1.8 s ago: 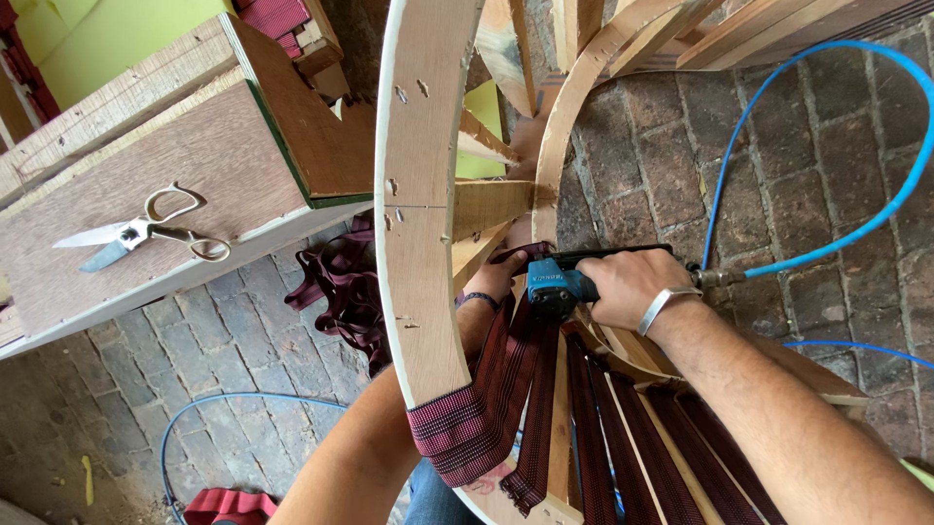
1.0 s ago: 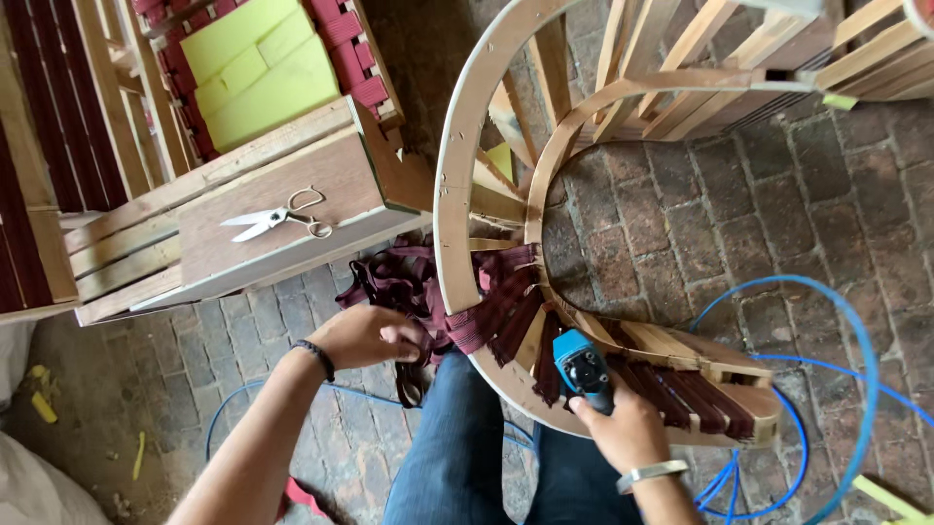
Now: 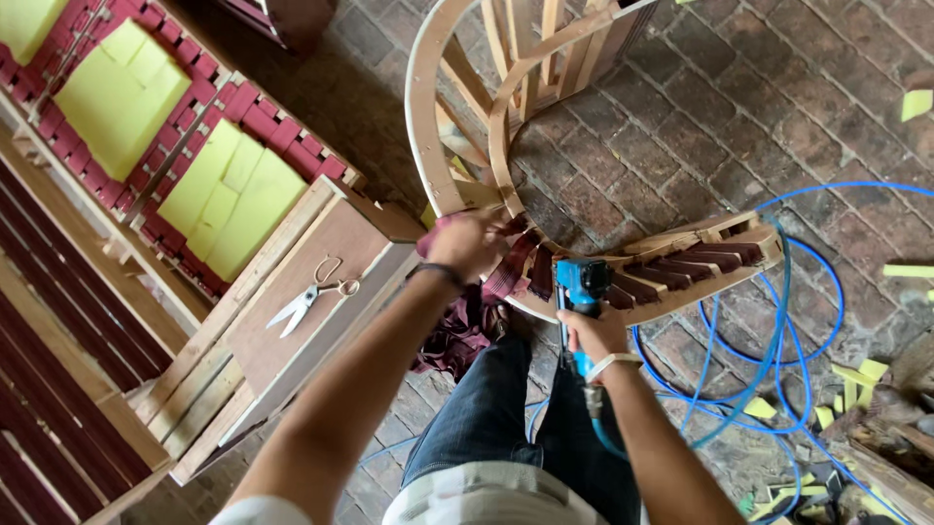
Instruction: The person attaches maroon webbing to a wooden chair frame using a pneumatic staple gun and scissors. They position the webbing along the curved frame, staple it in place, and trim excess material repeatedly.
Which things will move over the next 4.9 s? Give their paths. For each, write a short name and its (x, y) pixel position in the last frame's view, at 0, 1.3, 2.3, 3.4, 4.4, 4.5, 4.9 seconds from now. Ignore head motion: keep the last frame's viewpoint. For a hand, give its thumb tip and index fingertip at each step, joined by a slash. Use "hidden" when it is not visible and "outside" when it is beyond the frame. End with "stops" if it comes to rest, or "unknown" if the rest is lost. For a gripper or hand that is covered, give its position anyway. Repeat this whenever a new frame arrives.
blue pneumatic staple gun with air hose: (581, 299) (574, 325) (516, 367) (542, 360) (582, 370) (582, 368) (580, 348)
maroon webbing strap: (504, 265) (514, 277) (512, 312) (532, 302) (531, 282) (531, 286) (553, 249)
left hand: (493, 243)/(497, 225) (511, 297)/(502, 318) (502, 331)/(487, 330) (520, 323)/(514, 329) (532, 308)/(530, 319) (533, 313)/(533, 323) (566, 223)/(561, 225)
right hand: (560, 314)/(568, 322) (554, 339)/(554, 346) (490, 367)/(502, 354) (514, 358)/(520, 354) (552, 374)/(565, 360) (551, 369)/(563, 357) (551, 352)/(557, 354)

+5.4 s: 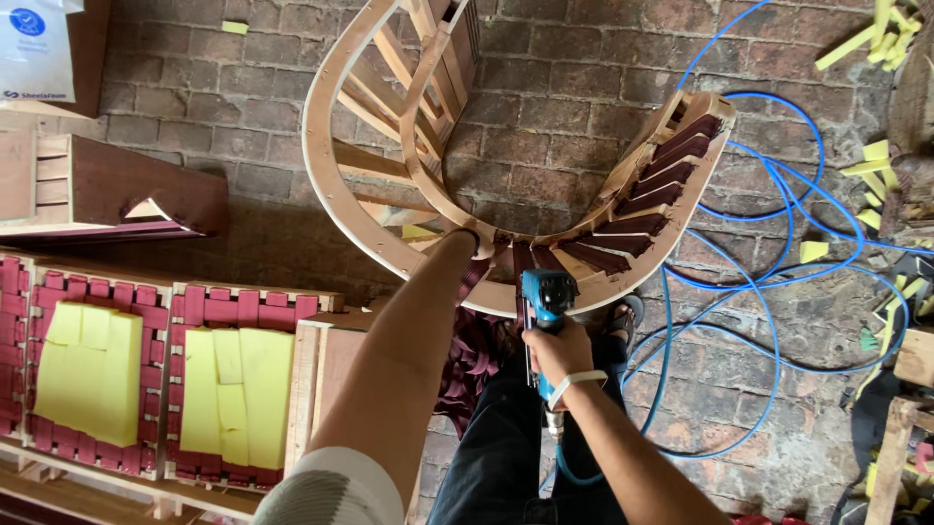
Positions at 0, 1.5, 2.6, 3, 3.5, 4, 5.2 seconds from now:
blue pneumatic staple gun with air hose: (546, 308) (518, 338) (514, 322) (600, 369) (701, 396) (868, 378) (815, 156)
maroon webbing strap: (482, 265) (505, 298) (512, 295) (495, 303) (492, 300) (475, 272) (440, 269)
left hand: (495, 240)/(485, 256) (487, 331)/(484, 338) (493, 327)/(494, 333) (484, 335)/(487, 350) (472, 360)/(470, 350) (524, 307)/(526, 304) (554, 268)/(547, 266)
right hand: (527, 333)/(528, 332) (504, 354)/(504, 337) (511, 342)/(514, 333) (589, 388)/(601, 397) (663, 400)/(690, 419) (785, 374)/(802, 381) (793, 206)/(774, 179)

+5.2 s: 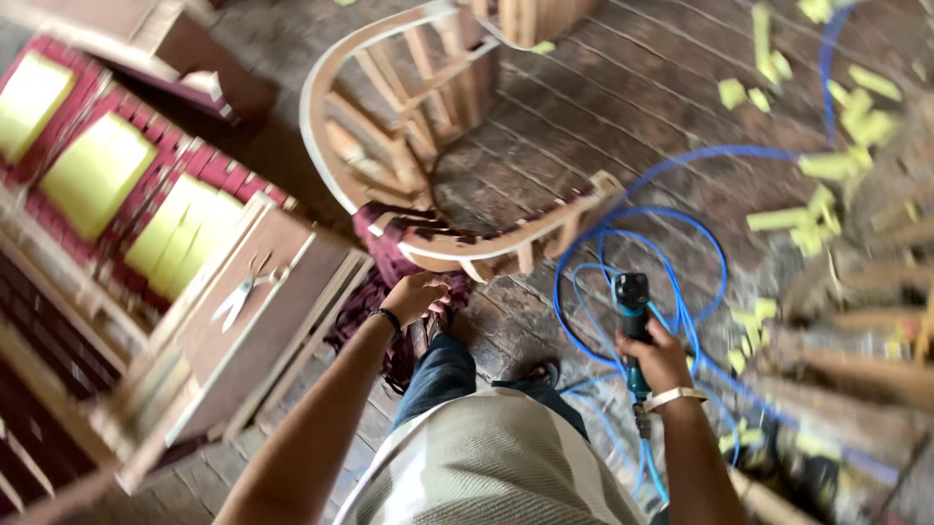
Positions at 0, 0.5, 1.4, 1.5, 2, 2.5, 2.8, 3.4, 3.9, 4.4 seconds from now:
blue pneumatic staple gun with air hose: (632, 314) (402, 232) (263, 232) (261, 233) (223, 232) stops
large scissors with brass handles: (245, 289) (245, 289) (262, 306) (262, 306) (231, 287) (278, 239) (368, 265) (353, 260) (339, 258) (333, 262)
maroon webbing strap: (391, 248) (388, 270) (388, 270) (388, 270) (388, 270) (388, 270) (404, 289) (401, 300) (396, 303) (393, 304)
left hand: (443, 289)/(446, 286) (339, 328)/(348, 325) (295, 300)/(311, 319) (297, 294)/(305, 327) (279, 312)/(282, 306) (367, 266)/(371, 260) (347, 267)/(321, 268) (352, 268)/(355, 276) (345, 271)/(349, 271) (343, 274)/(349, 274)
right hand: (620, 343)/(625, 318) (459, 241)/(408, 231) (295, 236)/(272, 243) (295, 239)/(273, 241) (277, 271)/(268, 267) (374, 307)/(383, 318) (440, 318)/(459, 333) (435, 295)/(453, 317) (420, 301)/(440, 319) (410, 313)/(431, 328)

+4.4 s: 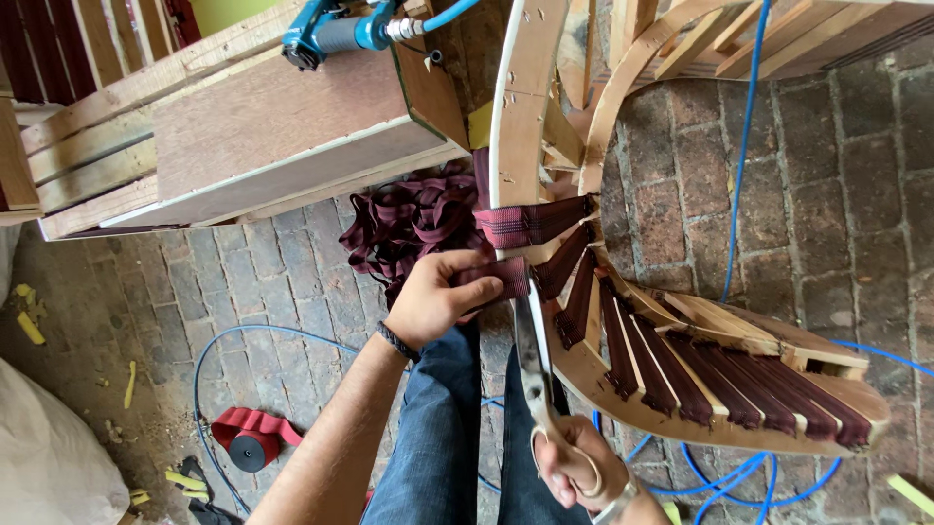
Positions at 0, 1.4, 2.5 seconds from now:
large scissors with brass handles: (536, 386) (548, 321) (347, 162)
maroon webbing strap: (496, 280) (486, 252) (425, 292)
left hand: (495, 286)/(499, 278) (483, 223)/(482, 238) (369, 246)/(371, 272)
right hand: (550, 449)/(557, 474) (565, 386)/(575, 420) (406, 225)/(424, 224)

